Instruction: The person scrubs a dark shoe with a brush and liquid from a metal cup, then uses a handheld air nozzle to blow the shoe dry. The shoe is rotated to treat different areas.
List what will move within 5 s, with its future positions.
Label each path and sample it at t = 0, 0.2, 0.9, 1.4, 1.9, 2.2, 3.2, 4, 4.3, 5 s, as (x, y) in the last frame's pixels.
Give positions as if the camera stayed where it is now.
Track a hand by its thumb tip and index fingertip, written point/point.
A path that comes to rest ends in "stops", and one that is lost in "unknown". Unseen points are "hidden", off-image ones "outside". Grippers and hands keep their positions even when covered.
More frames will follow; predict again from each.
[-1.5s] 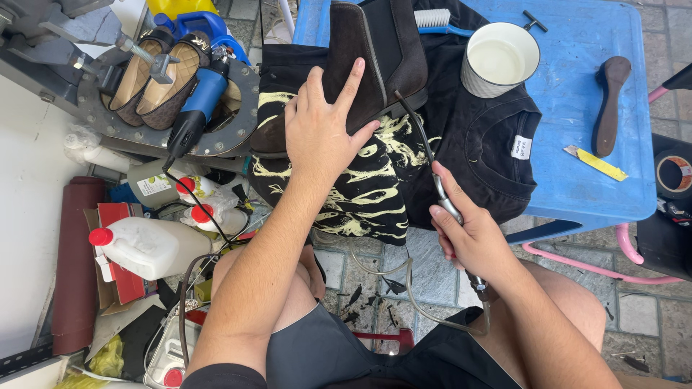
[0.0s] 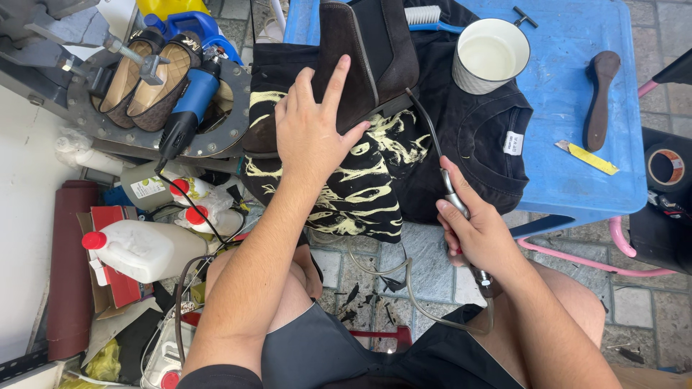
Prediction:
metal air blow gun with hose: (451, 192) (453, 195) (445, 199) (441, 199) (441, 199) (443, 198) (446, 196) (438, 200) (433, 203) (435, 196)
right hand: (439, 208)/(446, 157) (441, 209)/(447, 159) (432, 212)/(436, 163) (429, 212)/(432, 163) (427, 211)/(432, 162) (431, 210)/(436, 162) (433, 210)/(439, 162) (425, 214)/(428, 164) (421, 215)/(424, 165) (424, 210)/(427, 160)

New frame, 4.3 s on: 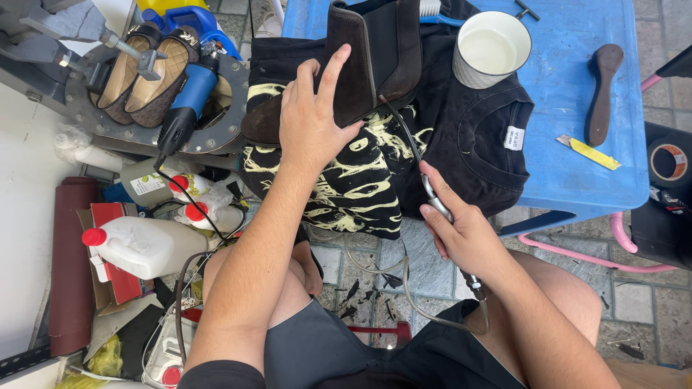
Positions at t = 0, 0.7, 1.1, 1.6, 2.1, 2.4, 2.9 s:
metal air blow gun with hose: (435, 200) (437, 193) (431, 188) (432, 175) (437, 178) (443, 190) (454, 185)
right hand: (422, 212)/(426, 162) (425, 207)/(429, 157) (420, 201)/(423, 150) (419, 188)/(426, 134) (424, 193)/(430, 140) (430, 203)/(435, 152) (440, 199)/(445, 149)

